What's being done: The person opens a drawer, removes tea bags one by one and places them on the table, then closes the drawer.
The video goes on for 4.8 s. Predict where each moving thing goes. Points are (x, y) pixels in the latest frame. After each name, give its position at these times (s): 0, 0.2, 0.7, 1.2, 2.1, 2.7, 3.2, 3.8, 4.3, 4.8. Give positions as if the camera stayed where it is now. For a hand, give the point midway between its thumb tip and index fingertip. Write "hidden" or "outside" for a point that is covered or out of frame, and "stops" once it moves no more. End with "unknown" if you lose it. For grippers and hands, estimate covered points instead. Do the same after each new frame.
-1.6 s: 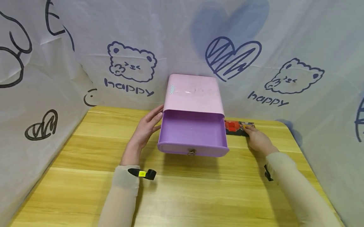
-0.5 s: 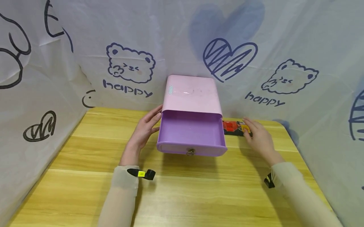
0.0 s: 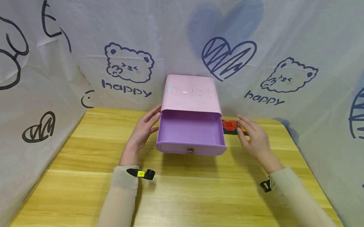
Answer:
right hand: (233, 124) (231, 125) (227, 129) (221, 136) (190, 161) (184, 157) (185, 156) (185, 156) (188, 153) (187, 152)

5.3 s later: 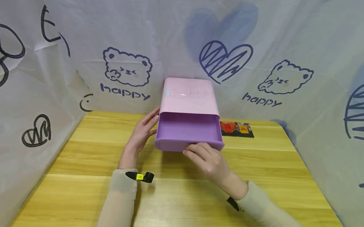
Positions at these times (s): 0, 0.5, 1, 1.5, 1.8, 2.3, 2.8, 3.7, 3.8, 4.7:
purple drawer: (189, 133) (190, 131) (189, 129) (189, 127) (190, 125) (189, 123) (189, 120) stops
right hand: (185, 150) (185, 147) (185, 143) (184, 138) (184, 134) (185, 129) (185, 125) (184, 124) (184, 125) (185, 131)

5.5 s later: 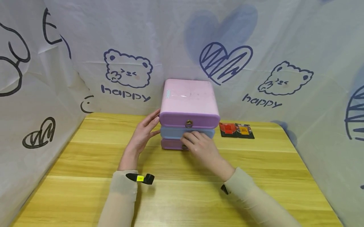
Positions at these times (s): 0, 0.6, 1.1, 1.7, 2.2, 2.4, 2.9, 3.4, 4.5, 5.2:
blue drawer: (187, 134) (187, 134) (187, 134) (187, 134) (187, 134) (187, 134) (187, 135) (187, 138) (188, 144) (187, 148)
right hand: (183, 139) (182, 141) (183, 141) (185, 137) (185, 137) (185, 137) (185, 140) (185, 143) (183, 156) (184, 163)

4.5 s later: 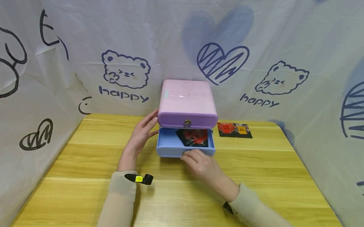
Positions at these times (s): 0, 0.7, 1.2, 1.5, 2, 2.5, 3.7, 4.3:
right hand: (181, 156) (182, 162) (183, 165) (183, 166) (183, 167) (191, 152) (186, 146) (182, 141)

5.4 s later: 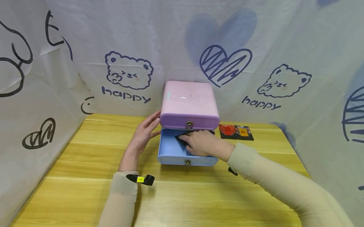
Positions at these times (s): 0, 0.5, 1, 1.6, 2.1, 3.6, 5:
black and red tea bag: (185, 140) (183, 141) (184, 140) (190, 138) (202, 142) (231, 133) (231, 146)
right hand: (181, 140) (179, 140) (180, 140) (189, 134) (199, 133) (234, 133) (232, 147)

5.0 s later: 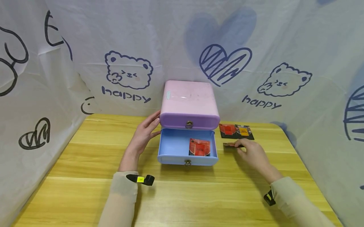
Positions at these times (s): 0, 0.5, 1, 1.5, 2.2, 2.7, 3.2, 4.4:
right hand: (232, 146) (232, 149) (232, 148) (231, 149) (230, 149) (229, 146) (229, 139) (206, 142)

